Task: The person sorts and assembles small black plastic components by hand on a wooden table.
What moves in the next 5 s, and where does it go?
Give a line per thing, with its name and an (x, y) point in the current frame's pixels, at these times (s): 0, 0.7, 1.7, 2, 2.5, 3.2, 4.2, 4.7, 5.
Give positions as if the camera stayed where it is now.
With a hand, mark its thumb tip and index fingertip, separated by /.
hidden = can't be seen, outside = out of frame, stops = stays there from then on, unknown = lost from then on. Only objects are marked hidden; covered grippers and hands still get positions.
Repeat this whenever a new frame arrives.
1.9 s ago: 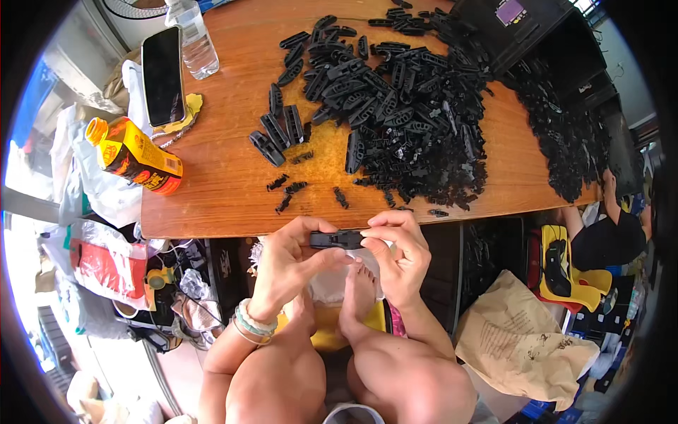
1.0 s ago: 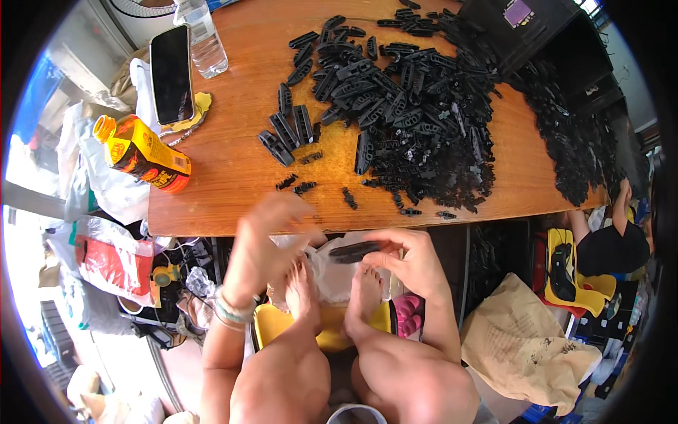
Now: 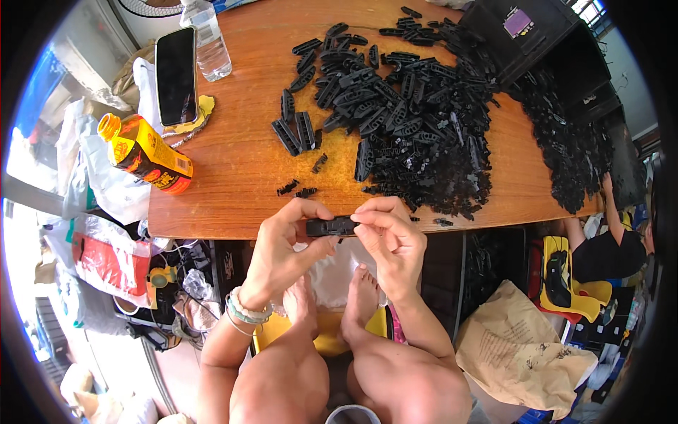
black oblong plastic housing: (286, 137) (286, 137) (309, 200) (320, 216) (329, 229) hidden hidden hidden hidden
black oblong plastic housing: (305, 131) (305, 131) (305, 131) (305, 131) (305, 131) (283, 158) (325, 218) (358, 262) hidden
small black plastic insert: (319, 163) (319, 163) (329, 201) (327, 215) hidden hidden hidden hidden hidden
small black plastic insert: (318, 139) (318, 139) (318, 139) (318, 139) (318, 139) (319, 140) (337, 217) hidden hidden
left hand: (331, 241)/(324, 218) (330, 235)/(319, 216) (302, 210)/(297, 187) (321, 227)/(313, 203) (317, 225)/(315, 204) (278, 167)/(275, 148) (326, 225)/(314, 204) (354, 216)/(345, 188) (359, 167)/(353, 144)
right hand: (358, 228)/(356, 216) (346, 234)/(348, 216) (348, 209)/(348, 195) (342, 218)/(340, 203) (346, 239)/(348, 222) (328, 142)/(325, 134) (346, 214)/(347, 203) (368, 256)/(362, 242) (371, 199)/(370, 188)

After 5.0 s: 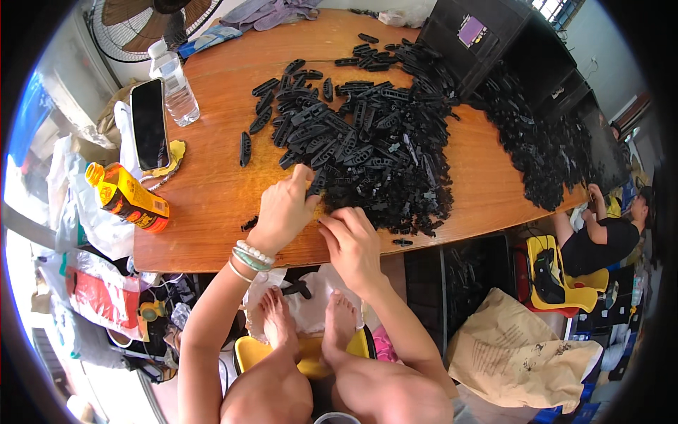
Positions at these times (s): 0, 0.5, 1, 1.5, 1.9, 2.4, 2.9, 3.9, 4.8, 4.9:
black oblong plastic housing: (317, 183) (299, 216) (301, 253) (307, 262) hidden hidden hidden hidden hidden hidden
black oblong plastic housing: (245, 149) (245, 149) (245, 149) (245, 149) (241, 144) (233, 214) (268, 254) (289, 272) hidden hidden
small black plastic insert: hidden (330, 222) (313, 249) hidden hidden hidden hidden hidden hidden hidden
small black plastic insert: (265, 228) (265, 228) (265, 228) (265, 228) (265, 228) (283, 226) (282, 249) hidden hidden hidden
left hand: (317, 199)/(309, 179) (273, 217)/(281, 211) (304, 265)/(298, 245) (306, 269)/(307, 251) (244, 145)/(234, 137) (231, 220)/(235, 206) (278, 265)/(270, 246) (292, 279)/(281, 269) (285, 168)/(275, 155) (293, 166)/(283, 150)
right hand: (328, 229)/(326, 219) (344, 225)/(341, 215) (324, 253)/(322, 243) (325, 270)/(324, 252) (309, 241)/(305, 233) (298, 231)/(293, 221) (305, 251)/(299, 239) (310, 271)/(305, 256) (261, 214)/(261, 206) (270, 216)/(272, 209)

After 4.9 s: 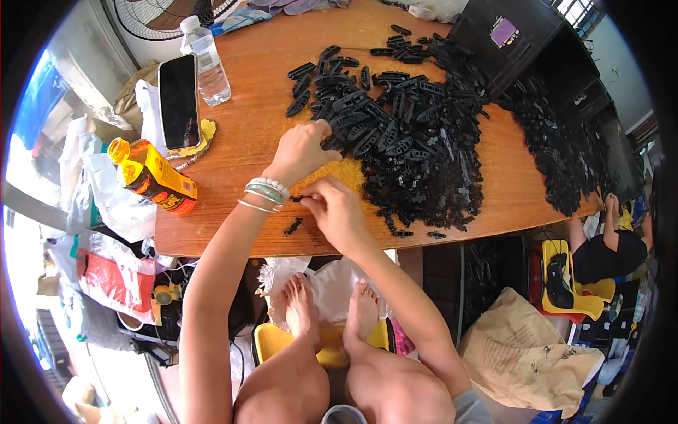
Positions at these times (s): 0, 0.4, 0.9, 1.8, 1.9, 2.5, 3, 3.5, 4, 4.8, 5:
black oblong plastic housing: (329, 141) (305, 173) (326, 228) (336, 232) (334, 240) (324, 245) (329, 249) hidden hidden hidden hidden
black oblong plastic housing: hidden hidden hidden hidden hidden hidden hidden hidden (313, 117) (343, 231) (338, 231)
small black plastic insert: (298, 198) (352, 203) (340, 226) (347, 229) (346, 232) (337, 242) hidden hidden hidden hidden hidden
small black plastic insert: (292, 226) (292, 226) (292, 226) (292, 226) (292, 226) (292, 226) (292, 226) (294, 227) (350, 222) (348, 247) (355, 248)
left hand: (331, 150)/(322, 134) (298, 176)/(295, 174) (319, 241)/(322, 220) (327, 241)/(324, 224) (331, 246)/(326, 224) (330, 255)/(322, 235) (326, 258)/(326, 241) (288, 146)/(285, 137) (311, 124)/(299, 121) (330, 243)/(330, 222) (336, 262)/(331, 222)
right hand: (307, 200)/(309, 193) (356, 213)/(353, 204) (347, 231)/(350, 220) (358, 232)/(357, 223) (354, 235)/(352, 228) (347, 244)/(349, 236) (341, 258)/(341, 239) (309, 233)/(302, 222) (353, 227)/(349, 216) (350, 249)/(347, 237) (358, 249)/(356, 236)

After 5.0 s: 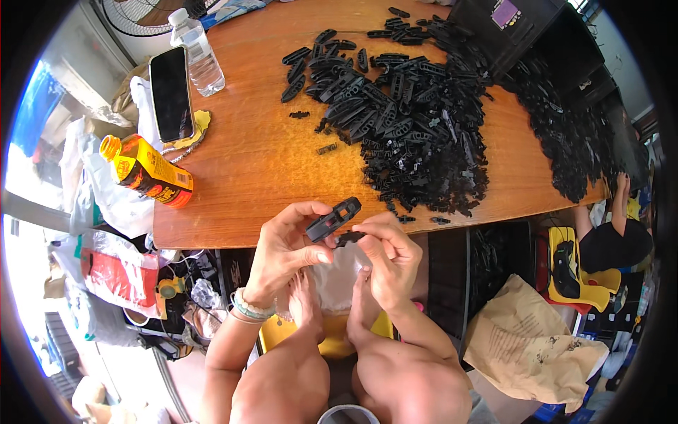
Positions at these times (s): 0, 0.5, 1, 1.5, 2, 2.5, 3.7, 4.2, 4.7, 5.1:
black oblong plastic housing: (333, 219) (327, 238) (347, 241) hidden hidden hidden hidden hidden hidden hidden
black oblong plastic housing: hidden hidden hidden hidden (331, 161) (357, 221) (364, 258) hidden hidden hidden
black oblong plastic housing: hidden hidden hidden hidden hidden hidden hidden hidden (326, 138) (337, 216)
small black plastic insert: hidden hidden (404, 218) (401, 222) (397, 226) (366, 221) hidden hidden hidden hidden
small black plastic insert: hidden hidden hidden hidden hidden hidden hidden hidden (400, 207) (387, 214)
left hand: (331, 252)/(326, 210) (334, 250)/(329, 230) (346, 253)/(346, 231) (353, 136)/(358, 116) (317, 172)/(318, 159) (348, 244)/(340, 220) (318, 192)/(311, 172) (356, 120)/(347, 118) (308, 140)/(305, 140) (326, 220)/(320, 202)
right hand: (354, 238)/(352, 224) (346, 242)/(350, 226) (360, 249)/(366, 228) (400, 226)/(403, 216) (407, 224)/(404, 212) (377, 226)/(376, 215) (370, 257)/(372, 244) (404, 203)/(411, 204) (405, 213)/(405, 203) (392, 221)/(388, 210)

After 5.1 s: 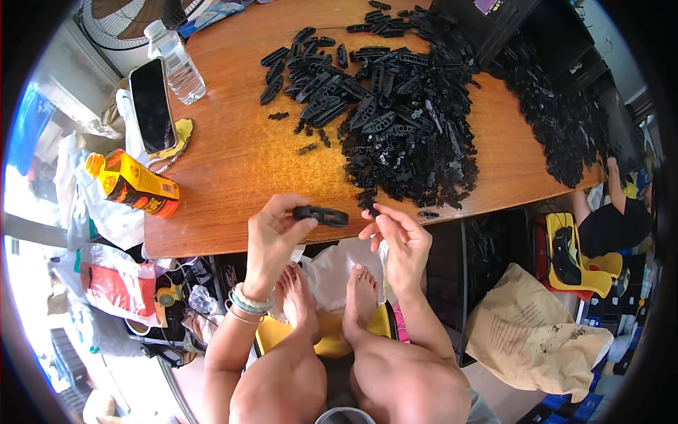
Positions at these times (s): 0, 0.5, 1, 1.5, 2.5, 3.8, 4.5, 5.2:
black oblong plastic housing: (321, 216) (330, 235) (330, 235) (340, 259) hidden hidden hidden hidden
black oblong plastic housing: hidden hidden hidden hidden (311, 176) (327, 274) hidden hidden
black oblong plastic housing: hidden hidden hidden hidden hidden hidden (330, 153) (341, 206)
small black plastic insert: (372, 211) (342, 234) hidden hidden hidden hidden hidden hidden
small black plastic insert: hidden hidden hidden hidden hidden hidden (414, 183) (353, 205)
left hand: (310, 221)/(303, 202) (326, 244)/(320, 224) (330, 244)/(321, 227) (348, 146)/(340, 127) (309, 186)/(308, 168) (363, 132)/(362, 122) (317, 142)/(323, 141) (338, 217)/(339, 196)
right hand: (377, 218)/(373, 207) (358, 234)/(355, 227) (349, 247)/(349, 227) (358, 259)/(355, 246) (361, 191)/(376, 187) (361, 257)/(354, 247) (404, 180)/(410, 176) (365, 209)/(365, 199)

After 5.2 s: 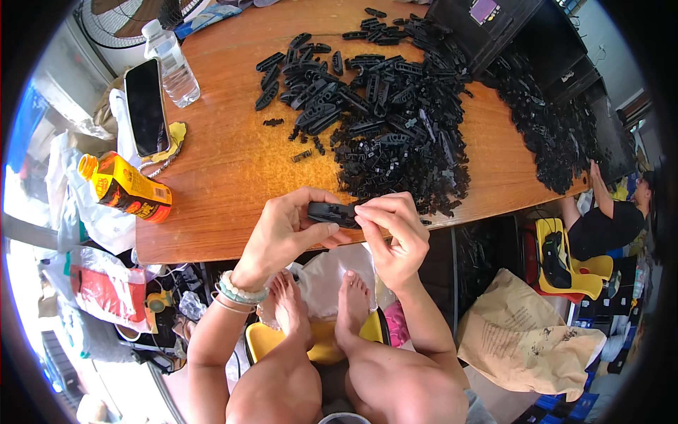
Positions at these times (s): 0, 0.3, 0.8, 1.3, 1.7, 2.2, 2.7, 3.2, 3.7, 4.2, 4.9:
black oblong plastic housing: (336, 214) (329, 212) (338, 276) hidden hidden hidden hidden hidden hidden hidden hidden
black oblong plastic housing: hidden hidden hidden (287, 131) (293, 174) (321, 222) (325, 219) (323, 263) hidden hidden hidden
small black plastic insert: hidden hidden hidden hidden (346, 145) (333, 220) hidden hidden hidden hidden hidden
heap of black plastic housings: (333, 94) (333, 94) (333, 94) (333, 94) (333, 94) (333, 94) (333, 94) (333, 94) (317, 95) (296, 105) (298, 135)
left hand: (333, 225)/(334, 204) (331, 222)/(333, 205) (312, 150)/(305, 135) (293, 136)/(282, 125) (294, 182)/(281, 171) (325, 231)/(316, 212) (323, 227)/(316, 210) (296, 222)/(291, 203) (301, 145)/(273, 88) (288, 119)/(255, 81) (286, 122)/(270, 97)
right hand: (360, 217)/(360, 207) (354, 221)/(354, 206) (346, 267)/(344, 252) (359, 154)/(362, 145) (348, 153)/(350, 145) (341, 219)/(342, 212) (341, 230)/(343, 206) (353, 275)/(352, 263) (330, 81)/(335, 64) (257, 82)/(259, 67) (284, 92)/(293, 91)

